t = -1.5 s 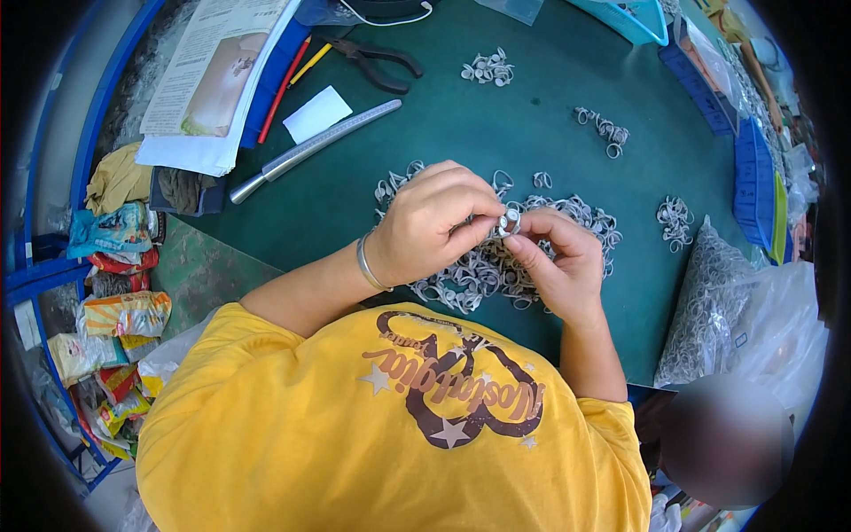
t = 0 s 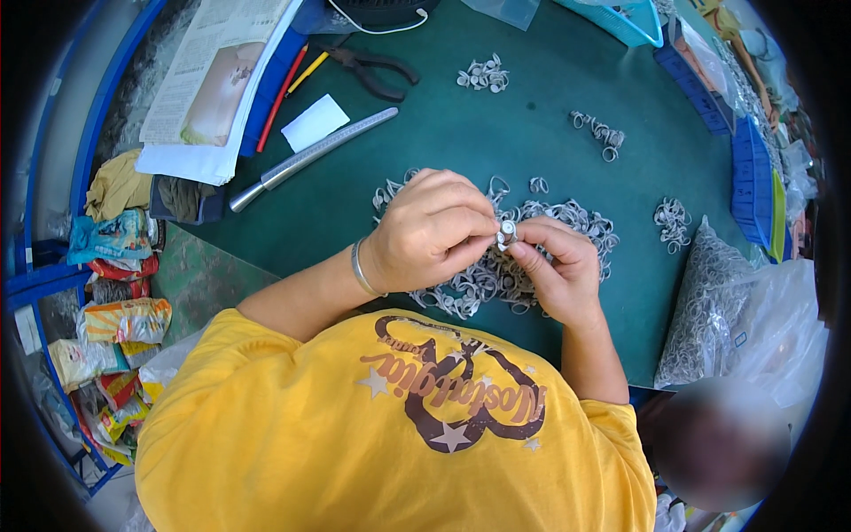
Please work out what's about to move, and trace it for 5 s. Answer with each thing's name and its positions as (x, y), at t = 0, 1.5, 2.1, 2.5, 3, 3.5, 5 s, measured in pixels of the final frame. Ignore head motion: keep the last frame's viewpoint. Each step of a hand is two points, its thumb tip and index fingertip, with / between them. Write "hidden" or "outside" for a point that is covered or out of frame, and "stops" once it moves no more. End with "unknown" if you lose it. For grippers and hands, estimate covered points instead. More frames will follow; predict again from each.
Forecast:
left hand: (485, 232)/(491, 227) (456, 236)/(464, 213) (468, 248)/(471, 232) (477, 264)/(471, 252) (484, 257)/(476, 250) (476, 222)/(494, 206) (487, 228)/(496, 218)
right hand: (508, 248)/(506, 237) (506, 187)/(505, 182) (511, 231)/(512, 222) (539, 220)/(541, 212) (518, 186)/(512, 174) (510, 216)/(502, 209) (526, 230)/(517, 212)

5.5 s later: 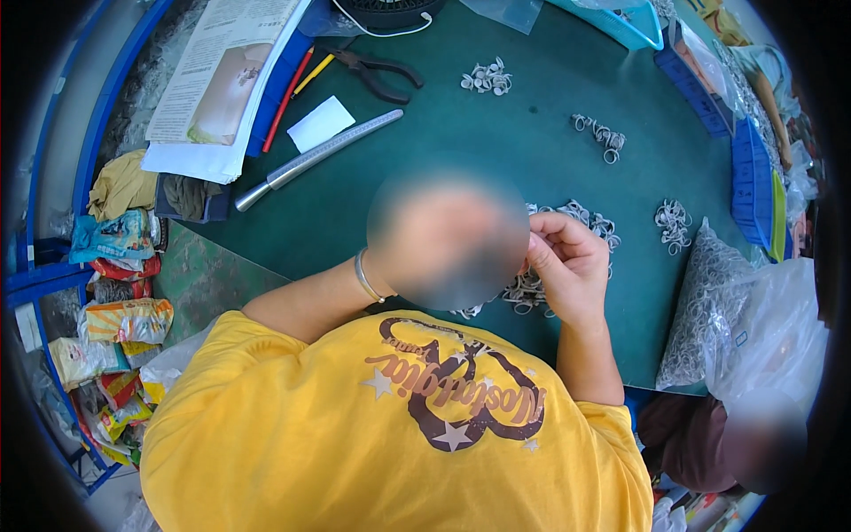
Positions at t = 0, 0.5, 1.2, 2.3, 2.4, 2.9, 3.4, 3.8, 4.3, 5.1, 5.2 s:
silver ring with round setting: hidden (508, 228) hidden (513, 233) (520, 230) (514, 216) (521, 226) (571, 215) (681, 225) hidden hidden
left hand: (494, 234)/(506, 227) (488, 220)/(496, 214) (490, 236)/(499, 225) (509, 243)/(506, 231) (512, 241)/(505, 226) (500, 196)/(510, 199) (492, 186)/(506, 194) (480, 197)/(490, 192) (467, 217)/(473, 203) (514, 265)/(523, 237) (509, 263)/(520, 234)
right hand: (526, 238)/(521, 229) (523, 230)/(521, 217) (517, 237)/(512, 220) (527, 221)/(505, 240) (541, 224)/(513, 240) (544, 197)/(518, 222) (541, 208)/(524, 224) (576, 226)/(578, 219) (685, 224)/(688, 221) (527, 261)/(534, 253) (519, 263)/(525, 252)

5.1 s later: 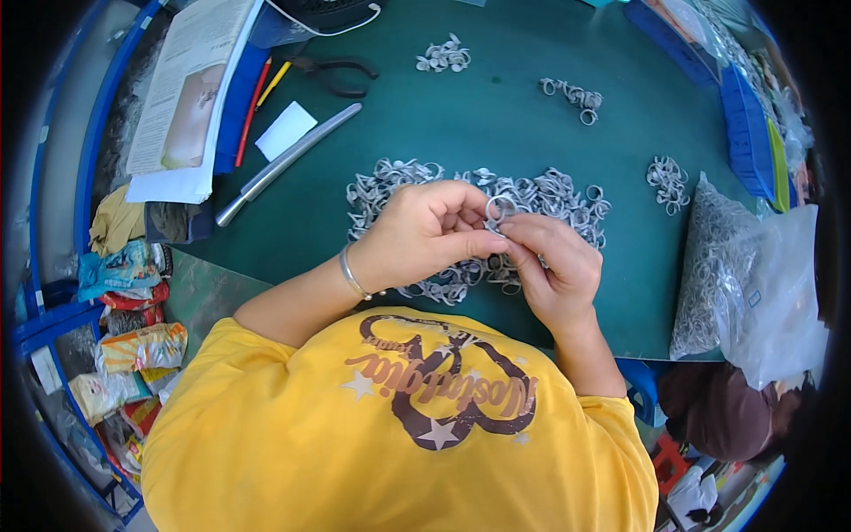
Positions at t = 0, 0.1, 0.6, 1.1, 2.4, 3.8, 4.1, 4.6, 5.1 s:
silver ring with round setting: (500, 213) (486, 221) (486, 224) (488, 225) hidden hidden hidden hidden hidden
silver ring with round setting: hidden hidden hidden hidden (456, 183) (480, 183) (475, 183) (465, 191) (470, 202)
left hand: (489, 243)/(496, 213) (484, 242)/(493, 210) (471, 226)/(475, 206) (470, 223)/(471, 220) (444, 178)/(453, 169) (463, 195)/(472, 187) (459, 200)/(462, 185) (460, 206)/(457, 183) (464, 213)/(451, 201)

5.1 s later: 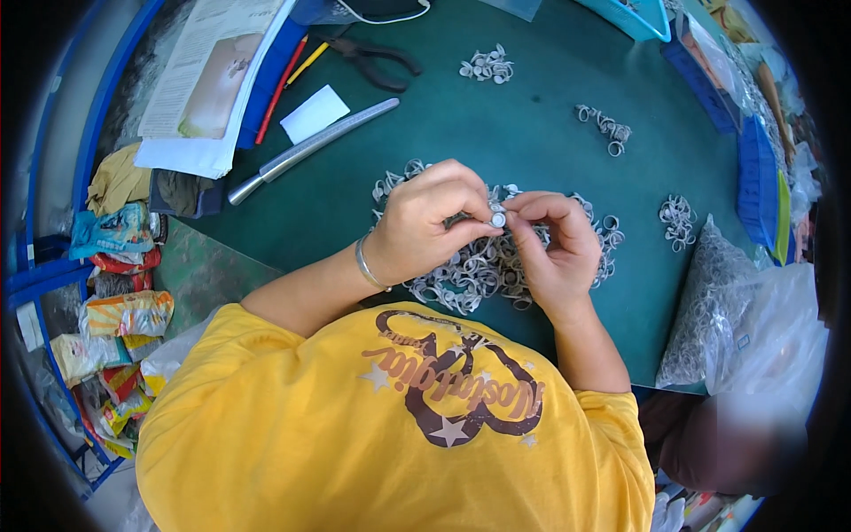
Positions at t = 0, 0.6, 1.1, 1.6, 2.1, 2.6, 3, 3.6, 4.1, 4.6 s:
silver ring with round setting: (499, 218) (623, 132) hidden hidden hidden hidden hidden hidden hidden hidden
left hand: (491, 227)/(482, 215) (464, 201)/(465, 191) (481, 223)/(481, 209) (489, 211)/(489, 198) (482, 217)/(491, 209) (488, 230)/(489, 218) (484, 219)/(488, 209) (482, 220)/(488, 211) (480, 218)/(484, 195) (495, 231)/(499, 209)
right hand: (511, 215)/(523, 212) (622, 128)/(630, 132) (524, 189)/(522, 181) (506, 217)/(519, 213) (514, 225)/(524, 229) (514, 216)/(517, 211) (509, 212)/(508, 201) (507, 215)/(508, 207) (491, 222)/(504, 212) (516, 224)/(524, 207)

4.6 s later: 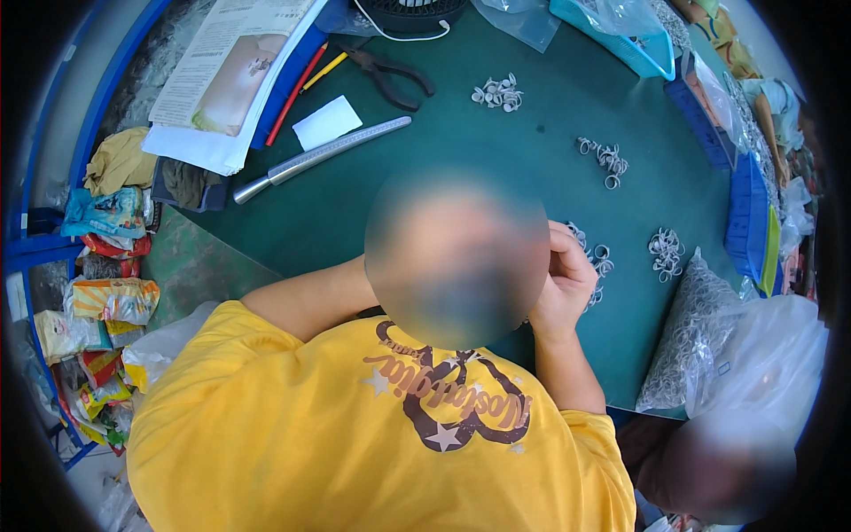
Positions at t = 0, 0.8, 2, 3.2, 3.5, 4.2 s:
silver ring with round setting: hidden hidden (372, 167) (503, 206) (499, 231) (491, 241)
left hand: (494, 252)/(500, 232) (495, 250)/(508, 226) (375, 178)/(371, 172) (489, 218)/(488, 202) (480, 238)/(482, 226) (481, 244)/(481, 226)
right hand: (514, 247)/(523, 231) (514, 248)/(524, 239) (377, 167)/(368, 158) (512, 204)/(500, 209) (504, 238)/(500, 231) (499, 246)/(500, 236)

